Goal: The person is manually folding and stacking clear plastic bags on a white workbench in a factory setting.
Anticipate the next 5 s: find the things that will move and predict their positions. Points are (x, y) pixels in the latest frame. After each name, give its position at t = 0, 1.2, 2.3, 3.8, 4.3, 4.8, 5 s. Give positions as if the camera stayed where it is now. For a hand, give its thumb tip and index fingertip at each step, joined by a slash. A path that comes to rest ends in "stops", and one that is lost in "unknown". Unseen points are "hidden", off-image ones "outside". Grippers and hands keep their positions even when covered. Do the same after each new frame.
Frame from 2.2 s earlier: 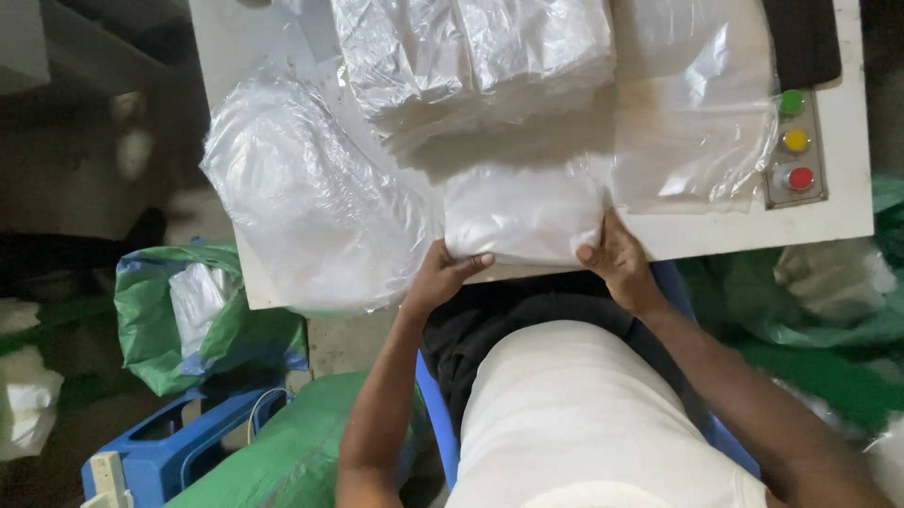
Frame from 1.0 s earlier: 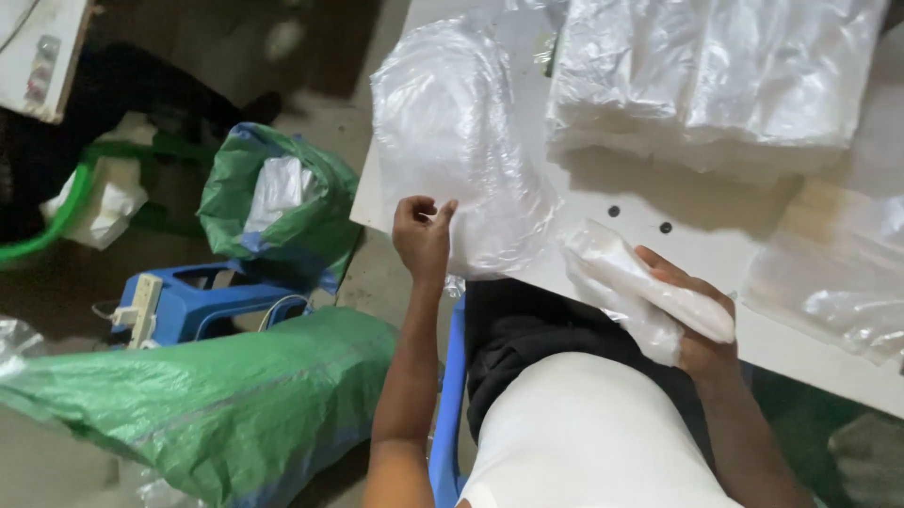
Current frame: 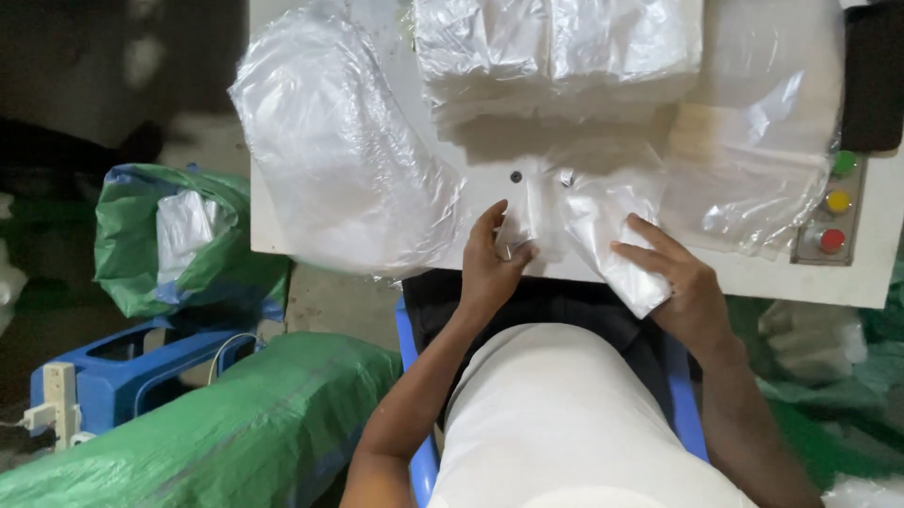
bundle of clear plastic bags: (619, 237) (630, 234) (521, 231) (592, 191) (560, 209) stops
clear plastic packing bag: (551, 212) (579, 243) (542, 206) (580, 207) (581, 216) stops
bundle of clear plastic bags: (756, 134) (756, 134) (756, 134) (756, 134) (756, 134) outside (783, 282)
left hand: (537, 250)/(506, 206) (523, 219)/(529, 211) (584, 246)/(580, 233) (520, 214)/(517, 168) (518, 222)/(521, 195) (609, 250)/(586, 216) (657, 276)/(656, 232)
right hand: (619, 290)/(615, 245) (605, 245)/(585, 208) (592, 236)/(592, 217) (472, 243)/(473, 176) (767, 75)/(819, 12) (783, 95)/(812, 59) (734, 335)/(723, 263)

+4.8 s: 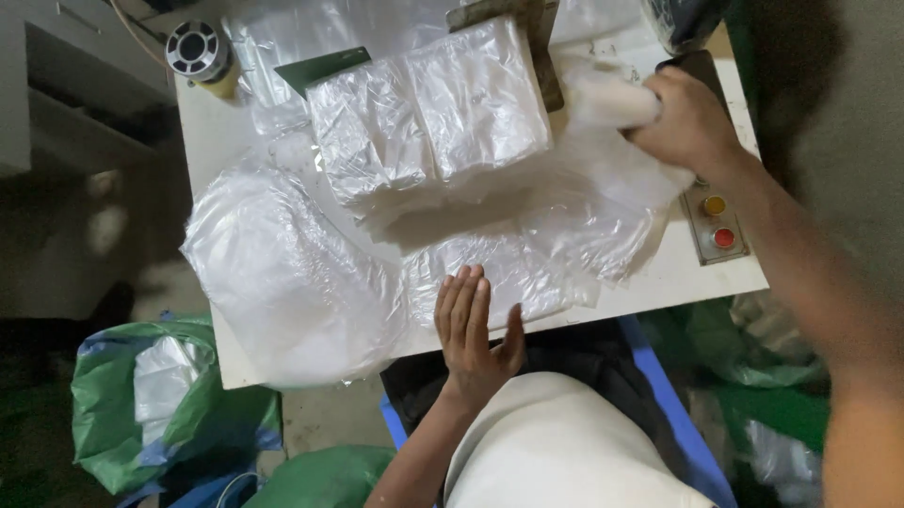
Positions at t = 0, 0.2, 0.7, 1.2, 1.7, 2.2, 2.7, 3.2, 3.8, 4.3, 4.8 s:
bundle of clear plastic bags: (487, 279) (487, 279) (487, 279) (487, 279) (476, 291) (471, 285) (477, 289) (517, 310) (655, 239) (567, 322) (592, 278)
clear plastic packing bag: (501, 278) (501, 278) (501, 278) (501, 278) (488, 289) (494, 280) (490, 290) (525, 317) (654, 245) (577, 336) (598, 284)
bundle of clear plastic bags: (614, 162) (597, 306) (546, 425) (525, 378) (499, 263) (498, 272) (510, 276) (545, 284) (674, 225) (588, 300) (614, 264)
clear plastic packing bag: hidden hidden hidden hidden hidden hidden hidden hidden (498, 272) (533, 261) (523, 241)
left hand: (516, 304)/(480, 284) (557, 316)/(538, 283) (484, 425)/(501, 412) (430, 325)/(509, 336) (449, 297)/(409, 266) (474, 281)/(458, 243) (459, 281)/(414, 251) (336, 313)/(314, 315) (462, 257)/(480, 274) (511, 366)/(471, 284) (472, 253)/(460, 248)
right hand: (623, 139)/(633, 109) (648, 346)/(610, 288) (544, 420)/(493, 413) (524, 401)/(514, 348) (489, 302)/(513, 272) (436, 306)/(434, 250) (505, 275)/(504, 245) (535, 322)/(519, 281) (669, 268)/(681, 267) (606, 344)/(577, 289) (629, 310)/(608, 270)

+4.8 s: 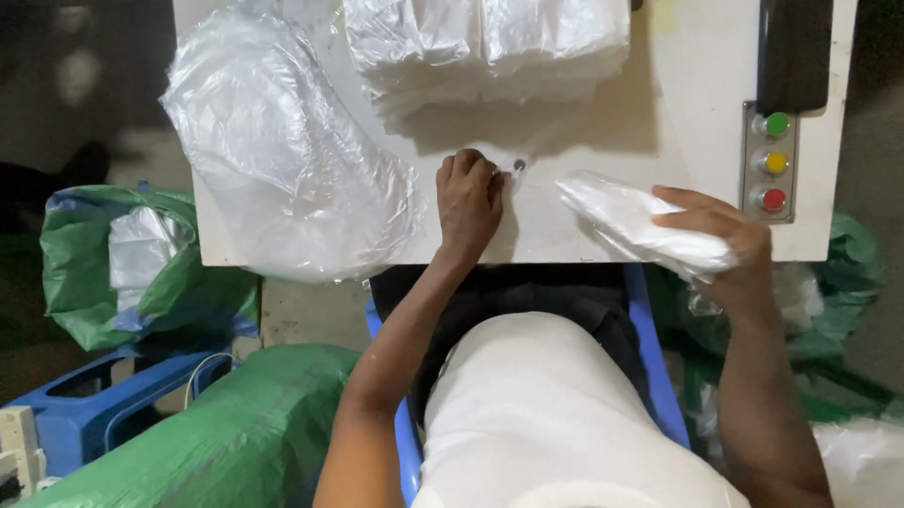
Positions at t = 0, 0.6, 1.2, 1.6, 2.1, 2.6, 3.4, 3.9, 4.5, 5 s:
bundle of clear plastic bags: (643, 229) (514, 273) (570, 226) (558, 211) (575, 205) (562, 189) (550, 263) (518, 261) (452, 185) (500, 200)
clear plastic packing bag: (643, 237) (518, 287) (574, 242) (570, 220) hidden hidden hidden hidden hidden hidden
bundle of clear plastic bags: (647, 223) (514, 262) (566, 223) (553, 207) (571, 206) (559, 191) (549, 264) (516, 262) (451, 186) (499, 200)
clear plastic packing bag: (565, 176) (495, 208) (544, 186) (549, 208) (577, 209) (602, 190) (552, 254) (524, 253) (455, 182) (507, 199)
left hand: (505, 179)/(492, 171) (499, 219)/(479, 214) (522, 227)/(545, 212) (589, 270)/(597, 262) (605, 295)/(610, 244) (535, 208)/(542, 168) (544, 205)/(529, 180) (517, 236)/(504, 233) (459, 217)/(460, 207) (542, 222)/(543, 213)
right hand: (677, 270)/(662, 223) (571, 256)/(581, 215) (590, 240)/(591, 218) (571, 241)/(579, 223) (656, 163)/(653, 147) (513, 188)/(549, 130) (573, 204)/(579, 185) (616, 183)/(597, 166) outside (547, 199)/(553, 228)

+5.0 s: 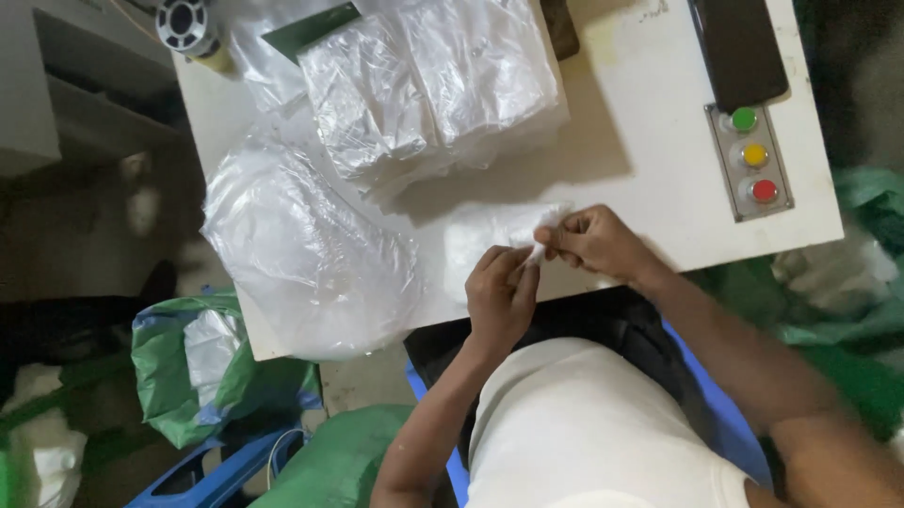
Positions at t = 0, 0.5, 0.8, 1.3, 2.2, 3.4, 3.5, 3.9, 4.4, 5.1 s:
bundle of clear plastic bags: (494, 243) (473, 250) (332, 70) (374, 104) stops
bundle of clear plastic bags: (494, 243) (473, 250) (332, 70) (374, 104) stops
clear plastic packing bag: (501, 240) (473, 250) (332, 70) (374, 104) stops
bundle of clear plastic bags: hidden hidden (286, 2) (286, 2) (286, 2) (279, 264) (378, 290) (499, 174) (504, 248) (507, 266)
left hand: (532, 259)/(530, 250) (450, 298)/(415, 259) (352, 122)/(291, 82) (251, 101)/(295, 121) (224, 79)/(283, 89) (296, 295)/(232, 255) (367, 311)/(328, 279) (459, 276)/(441, 251) (470, 257)/(468, 250) (492, 272)/(477, 256)
right hand: (535, 234)/(549, 257) (491, 249)/(489, 201) (354, 74)/(343, 17) (623, 21)/(619, 25) outside (600, 256)/(562, 200) (588, 263)/(518, 254) (534, 231)/(533, 186) (543, 288)/(562, 225) (500, 301)/(507, 264)

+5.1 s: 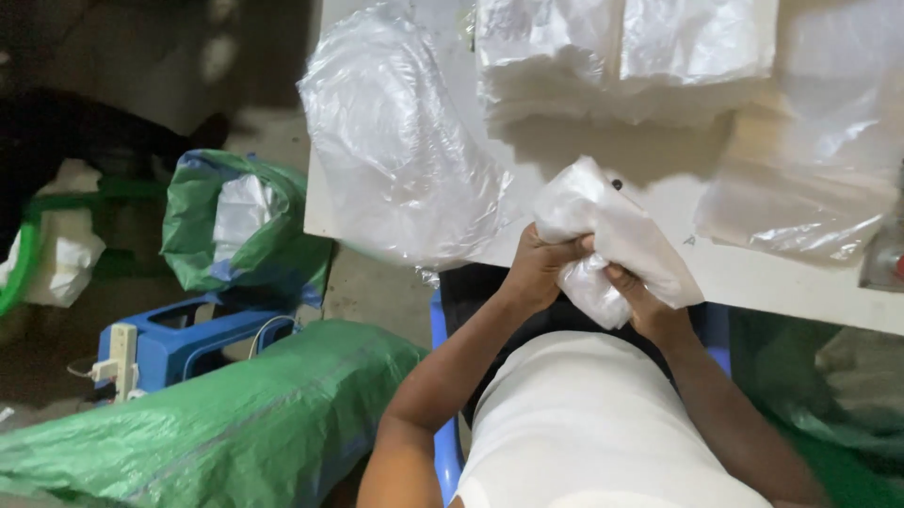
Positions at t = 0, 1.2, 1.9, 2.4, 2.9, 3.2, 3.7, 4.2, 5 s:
bundle of clear plastic bags: (610, 240) (666, 245) (647, 263) (655, 228) (595, 216) (595, 213) (609, 203) (595, 209) (595, 209)
bundle of clear plastic bags: (812, 141) (812, 141) (812, 141) (812, 141) (812, 141) (812, 141) (812, 141) (812, 141) (722, 322)
clear plastic packing bag: hidden (601, 227) (593, 264) (619, 220) (607, 215) (612, 219) (631, 210) (606, 212) (606, 212)
left hand: (595, 239)/(584, 218) (562, 229)/(576, 215) (581, 242)/(562, 224) (604, 251)/(608, 250) (690, 340)/(692, 336) (590, 199)/(593, 155) (567, 207)/(572, 160) (562, 209)/(570, 181) (679, 337)/(690, 316)
right hand: (588, 271)/(610, 238) (645, 306)/(660, 263) (660, 266)/(668, 248) (664, 232)/(663, 218) (634, 206)/(622, 176) (619, 196)/(601, 190) (538, 208)/(541, 160) (870, 73)/outside (743, 376)/(775, 324)

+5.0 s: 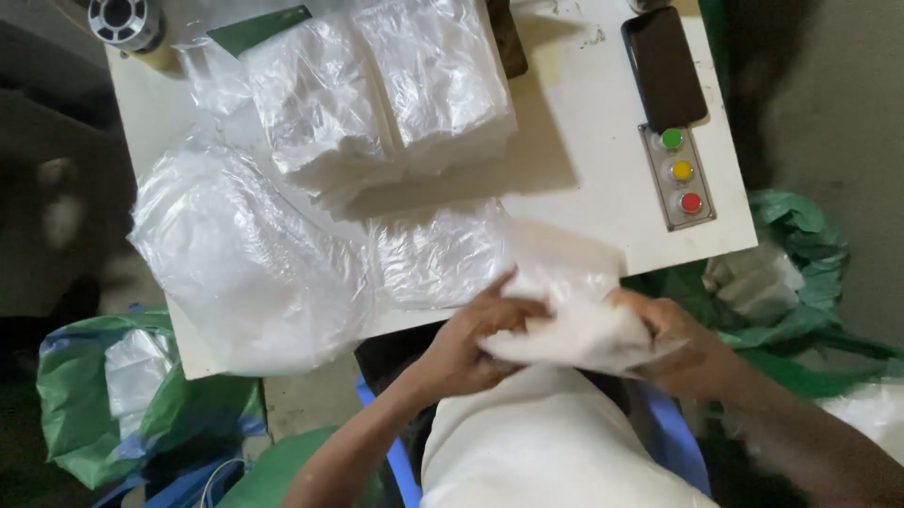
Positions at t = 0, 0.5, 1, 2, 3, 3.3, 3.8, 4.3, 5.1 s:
bundle of clear plastic bags: (438, 257) (438, 257) (438, 257) (445, 261) (451, 296) (452, 294) (663, 202) (534, 277) (499, 277)
bundle of clear plastic bags: (572, 310) (522, 400) (491, 327) (460, 253) (477, 277) (473, 277) (679, 197) (552, 266) (510, 265)
clear plastic packing bag: (445, 257) (445, 257) (445, 257) (474, 255) (453, 305) (452, 301) (660, 216) (535, 284) (504, 288)
clear plastic packing bag: hidden hidden hidden hidden hidden (244, 283) (496, 253) (482, 247) (482, 233)
left hand: (532, 345)/(534, 322) (443, 349)/(443, 332) (363, 300)/(456, 297) (445, 252)/(424, 214) (333, 298)/(321, 294) (255, 316)/(259, 324) (437, 237)/(449, 242) (411, 248)/(408, 242) (439, 256)/(430, 222)
right hand: (594, 354)/(598, 301) (513, 404)/(473, 393) (508, 310)/(507, 291) (408, 277)/(408, 218) (485, 308)/(462, 271) (497, 308)/(473, 271) (684, 229)/(710, 216) (571, 312)/(551, 262) (535, 285)/(516, 252)

